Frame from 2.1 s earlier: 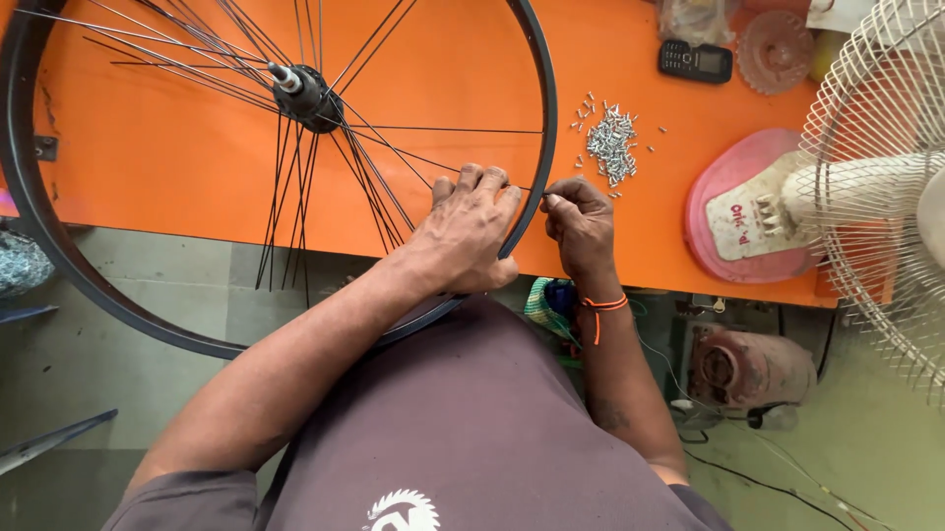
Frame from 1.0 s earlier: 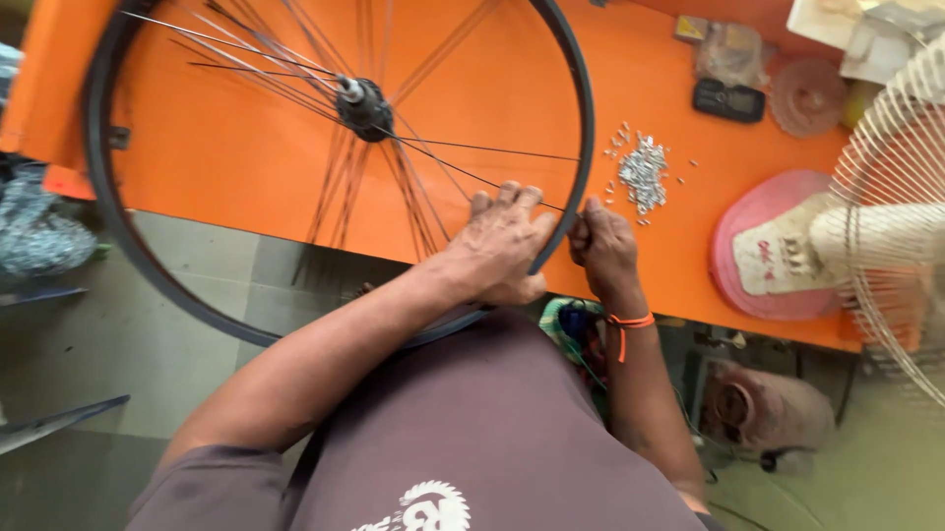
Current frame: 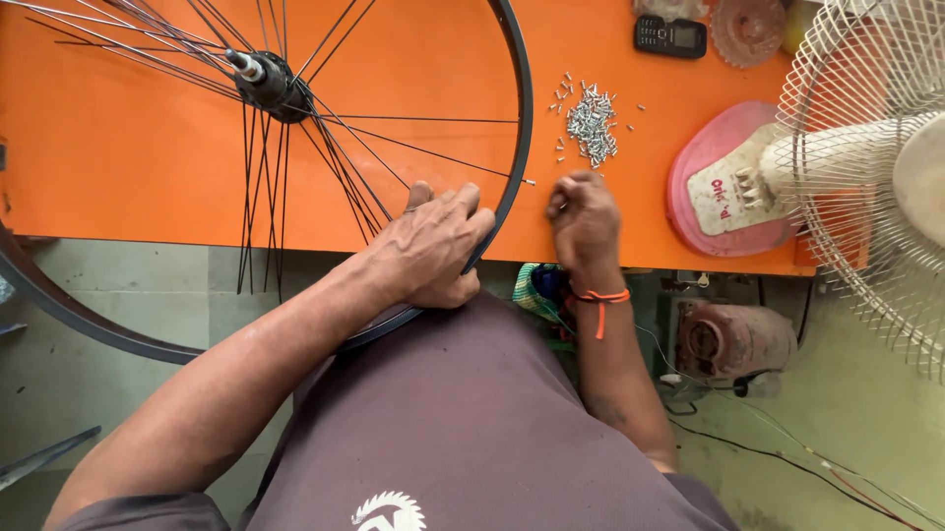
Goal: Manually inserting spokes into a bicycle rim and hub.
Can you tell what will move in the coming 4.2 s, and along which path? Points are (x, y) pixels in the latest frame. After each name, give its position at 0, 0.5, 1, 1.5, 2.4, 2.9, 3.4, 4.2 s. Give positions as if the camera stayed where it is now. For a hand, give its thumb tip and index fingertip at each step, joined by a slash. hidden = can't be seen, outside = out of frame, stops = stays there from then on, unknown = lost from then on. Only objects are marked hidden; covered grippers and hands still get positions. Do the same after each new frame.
left hand: (463, 272)/(461, 242) (478, 261)/(493, 249) (489, 262)/(481, 258) (495, 270)/(486, 258) (487, 261)/(488, 249) (485, 256)/(488, 249) (494, 272)/(490, 253) (309, 76)/(268, 52)
right hand: (573, 181)/(570, 183) (530, 262)/(518, 267) (504, 269)/(498, 265) (504, 264)/(502, 258) (513, 255)/(498, 274) (511, 256)/(503, 279) (513, 254)/(499, 280) (512, 244)/(489, 207)

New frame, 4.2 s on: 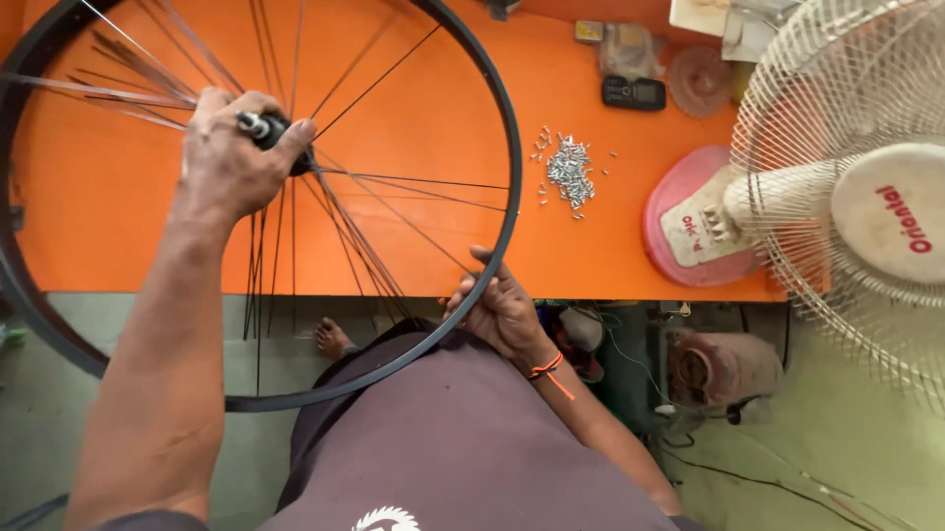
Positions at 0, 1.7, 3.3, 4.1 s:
black bicycle wheel with hub and spokes: (281, 143) (260, 139) (289, 135) (297, 143)
left hand: (311, 135)/(275, 115) (293, 111)/(265, 117) (338, 98)/(304, 126) (329, 105)/(310, 130)
right hand: (497, 280)/(474, 247) (494, 157)/(494, 121) (493, 151)/(502, 134) (501, 142)/(502, 126)

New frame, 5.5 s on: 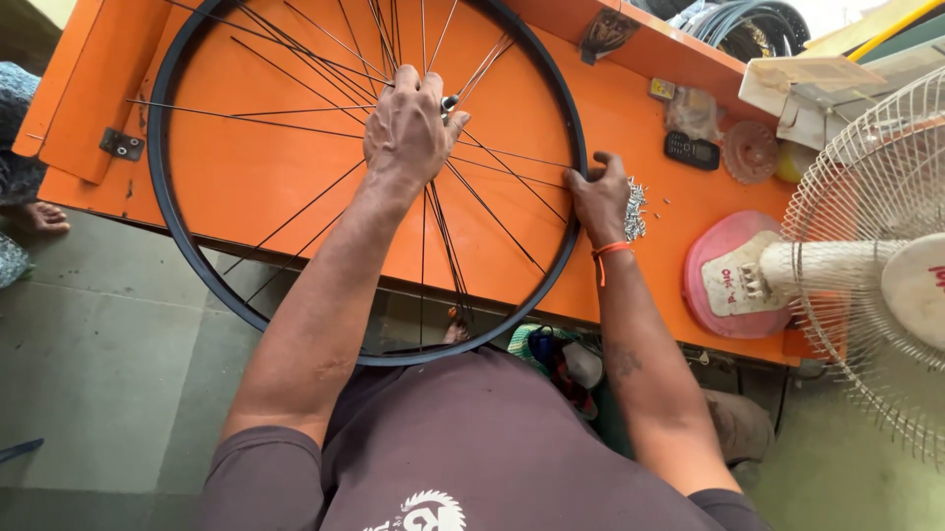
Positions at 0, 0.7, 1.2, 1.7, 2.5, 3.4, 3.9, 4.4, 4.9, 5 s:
black bicycle wheel with hub and spokes: (413, 125) (407, 129) (413, 117) (409, 116) (422, 125) (413, 133) (418, 134) (416, 139) (403, 144) (408, 135)
left hand: (464, 120)/(433, 102) (458, 124)/(421, 99) (455, 134)/(427, 57) (409, 184)/(374, 169) (392, 176)/(371, 164) (459, 245)/(448, 210) (496, 285)/(486, 278) (504, 319)/(499, 296) (503, 320)/(500, 309) (505, 316)/(502, 307)
right hand: (568, 173)/(593, 163) (569, 177)/(570, 176) (577, 172)/(584, 168) (464, 185)/(455, 172) (465, 219)/(461, 230) (509, 292)/(509, 271) (611, 226)/(605, 201) (626, 212)/(622, 210) (665, 208)/(660, 209) (666, 220)/(659, 222)

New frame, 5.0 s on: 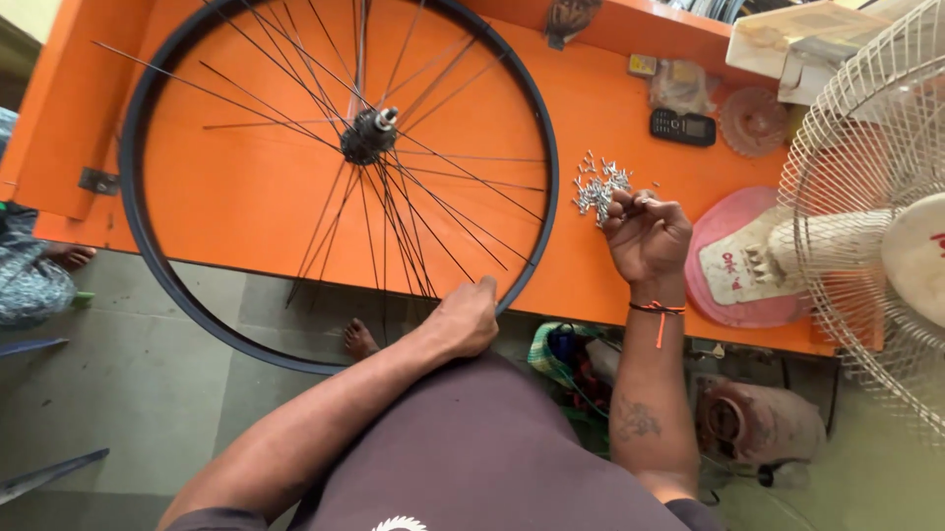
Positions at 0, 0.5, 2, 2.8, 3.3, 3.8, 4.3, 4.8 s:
black bicycle wheel with hub and spokes: (368, 136) (362, 130) (376, 189) (351, 140) (353, 134) (372, 131) (347, 136) (348, 143)
left hand: (485, 313)/(483, 304) (508, 277)/(494, 280) (525, 259)/(511, 240) (536, 257)/(520, 247) (544, 274)/(540, 272) (548, 274)/(535, 277) (532, 269)/(522, 279) (535, 281)/(521, 288)
right hand: (653, 199)/(645, 202) (613, 256)/(614, 252) (549, 260)/(550, 255) (545, 264)/(551, 262) (546, 276)/(552, 271) (559, 279)/(558, 277) (545, 280)/(545, 280) (545, 280)/(546, 279)

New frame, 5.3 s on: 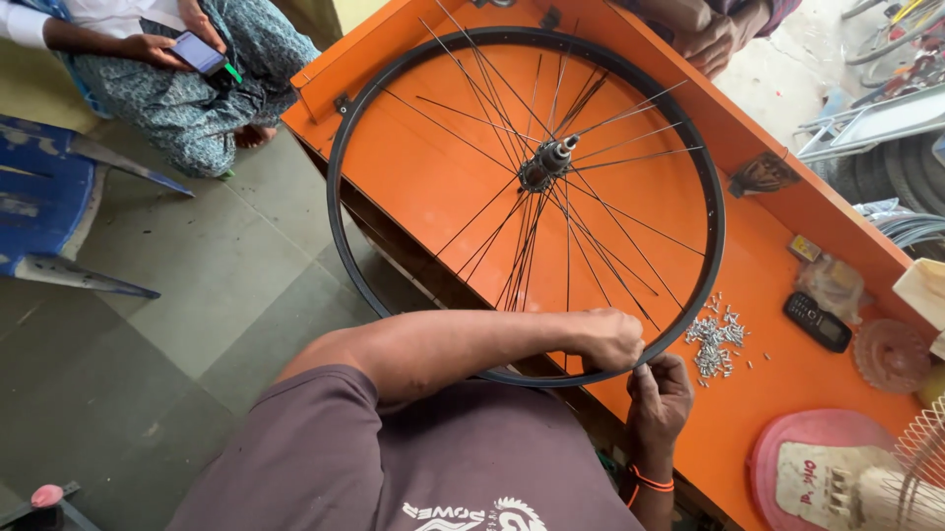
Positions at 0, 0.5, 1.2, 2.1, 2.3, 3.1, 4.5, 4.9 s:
black bicycle wheel with hub and spokes: (546, 165) (545, 164) (547, 158) (544, 159) (537, 158) (554, 160) (550, 239) (541, 243)
left hand: (639, 360)/(616, 360) (637, 348)/(614, 354) (634, 340)/(611, 347) (635, 337)/(609, 347) (635, 332)/(611, 338) (578, 372)/(570, 367) (640, 365)/(625, 365) (632, 365)/(620, 361)
right hand: (640, 363)/(645, 363) (638, 358)/(647, 352) (636, 351)/(645, 350) (634, 351)/(651, 337) (631, 352)/(647, 335) (651, 349)/(683, 317) (644, 424)/(640, 414) (640, 399)/(641, 396)

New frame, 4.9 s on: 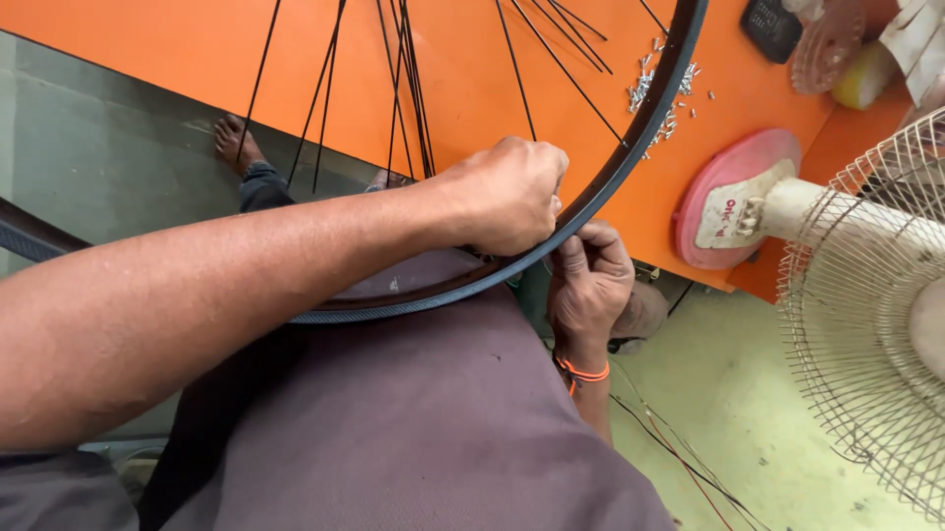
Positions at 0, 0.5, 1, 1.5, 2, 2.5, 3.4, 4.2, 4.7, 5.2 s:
black bicycle wheel with hub and spokes: (384, 18) outside outside outside outside outside outside outside outside outside
left hand: (557, 208)/(542, 199) (556, 213)/(540, 203) (571, 217)/(551, 208) (560, 216)/(537, 212) (569, 214)/(542, 211) (566, 216)/(539, 218) (580, 208)/(557, 214) (431, 40)/(384, 31) outside (427, 32)/(403, 17)
right hand: (572, 238)/(574, 232) (557, 237)/(561, 239) (562, 226)/(566, 224) (556, 229)/(559, 225) (555, 231)/(561, 227) (554, 235)/(563, 232) (623, 204)/(625, 197) (704, 108)/(706, 101) (685, 116)/(698, 123) (611, 231)/(584, 237)

